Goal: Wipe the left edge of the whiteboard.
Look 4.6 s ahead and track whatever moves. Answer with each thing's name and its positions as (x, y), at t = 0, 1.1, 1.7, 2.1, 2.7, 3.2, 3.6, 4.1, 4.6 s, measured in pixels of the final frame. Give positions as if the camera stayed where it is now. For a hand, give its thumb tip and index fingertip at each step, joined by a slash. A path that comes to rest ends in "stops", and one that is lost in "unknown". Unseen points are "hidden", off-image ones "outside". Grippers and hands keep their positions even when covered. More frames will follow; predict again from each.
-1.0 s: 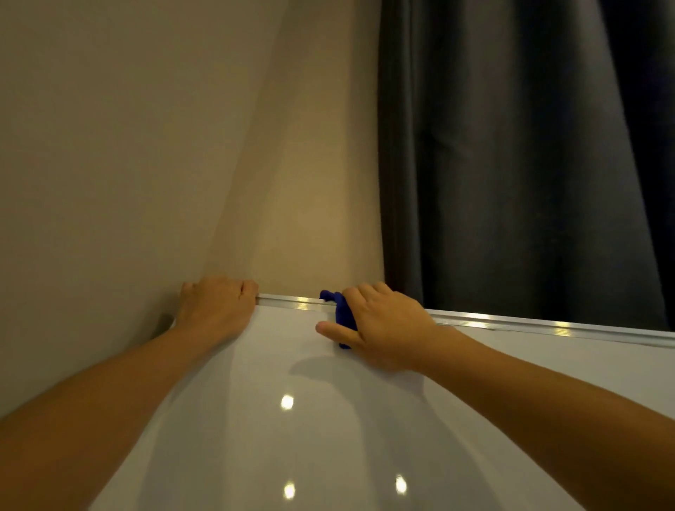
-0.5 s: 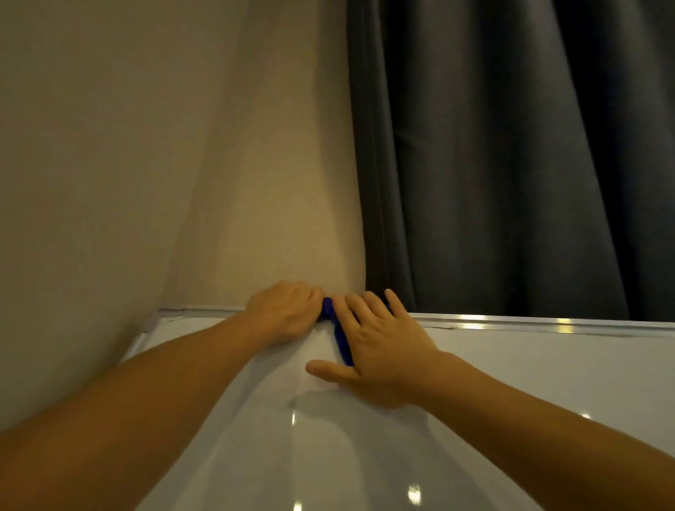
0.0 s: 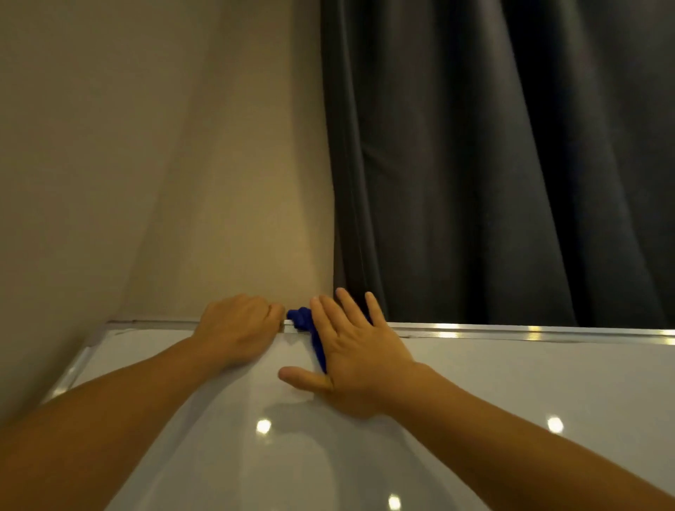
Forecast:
blue cloth: (313, 331) (555, 332) outside outside outside outside outside outside outside
left hand: (276, 308)/(268, 326) (498, 316)/(479, 327) outside/(642, 332) outside outside outside outside outside outside
right hand: (285, 370)/(310, 293) (549, 364)/(539, 313) outside outside outside outside outside outside outside

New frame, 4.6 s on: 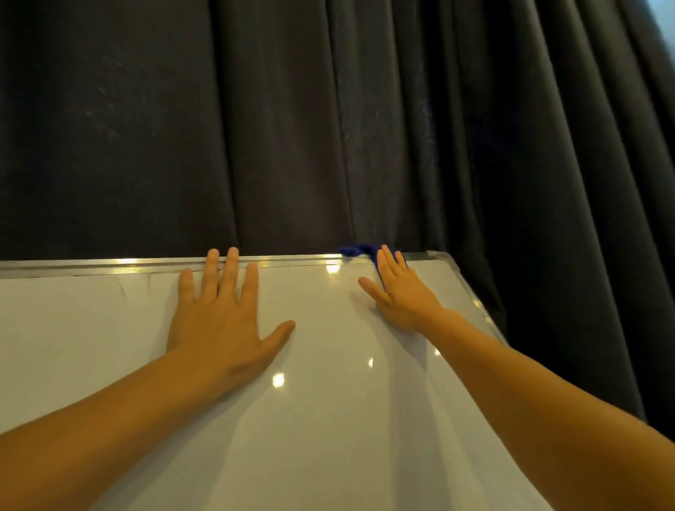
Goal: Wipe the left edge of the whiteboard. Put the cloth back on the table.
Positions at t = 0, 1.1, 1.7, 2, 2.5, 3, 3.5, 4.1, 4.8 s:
blue cloth: (369, 254) (419, 255) (412, 247) (427, 220) (474, 155) outside hidden hidden outside
left hand: (291, 316)/(249, 254) (393, 316)/(347, 264) (397, 245)/(396, 246) (418, 192)/(417, 200) (480, 52)/(493, 63) outside unknown
right hand: (359, 281)/(380, 250) (405, 285)/(409, 257) (423, 268)/(407, 250) (453, 221)/(434, 199) (507, 103)/(532, 37) outside unknown

